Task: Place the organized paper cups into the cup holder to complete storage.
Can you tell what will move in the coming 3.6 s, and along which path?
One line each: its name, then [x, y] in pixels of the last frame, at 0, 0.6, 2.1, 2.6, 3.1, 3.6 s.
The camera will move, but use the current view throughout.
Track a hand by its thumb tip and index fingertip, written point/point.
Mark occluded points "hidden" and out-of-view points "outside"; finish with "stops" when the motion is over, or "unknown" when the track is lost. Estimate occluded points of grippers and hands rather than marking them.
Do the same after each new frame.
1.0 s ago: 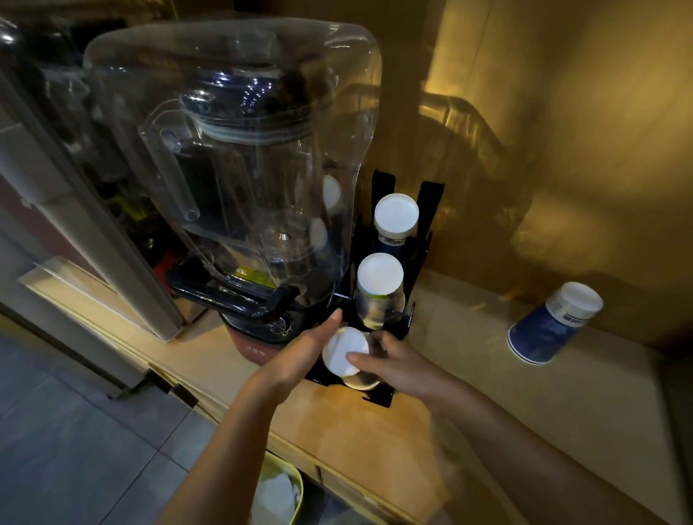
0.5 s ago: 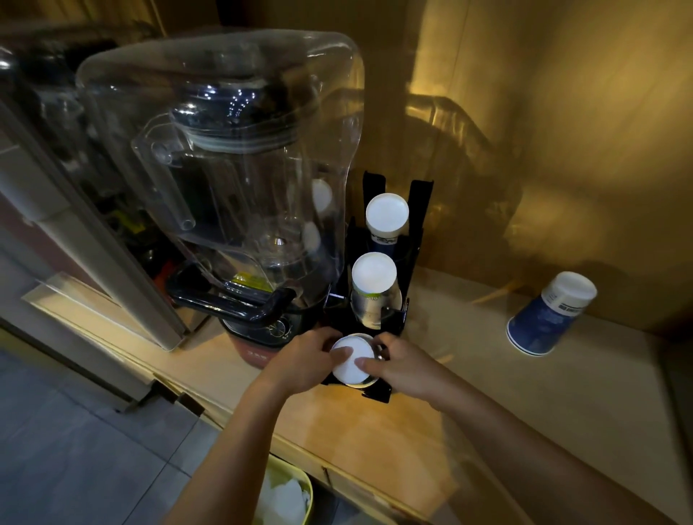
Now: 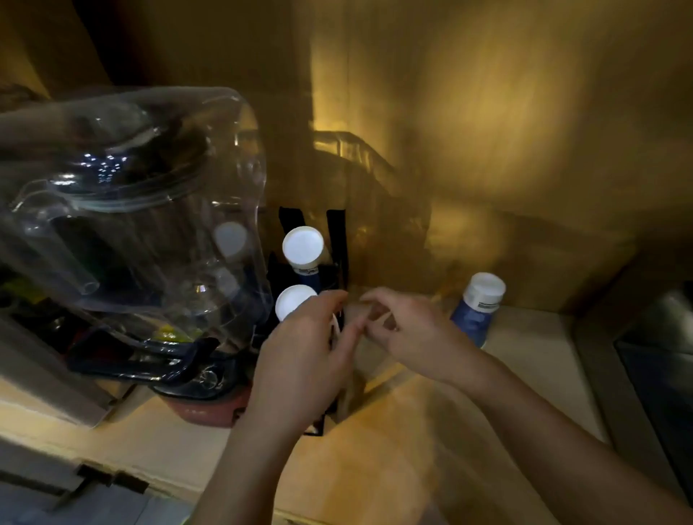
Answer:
blue and white paper cup stack: [478, 308] [483, 310] [444, 202] [322, 204] [318, 223] [313, 237]
left hand: [363, 314]/[355, 285] [485, 312]/[467, 292] [367, 242]/[388, 250] [278, 211]/[305, 219] [292, 219]/[305, 212] [303, 236]/[289, 210]
right hand: [353, 319]/[351, 299] [489, 286]/[506, 264] [442, 206]/[476, 116] [319, 216]/[339, 135] [307, 243]/[314, 184] [307, 245]/[303, 209]

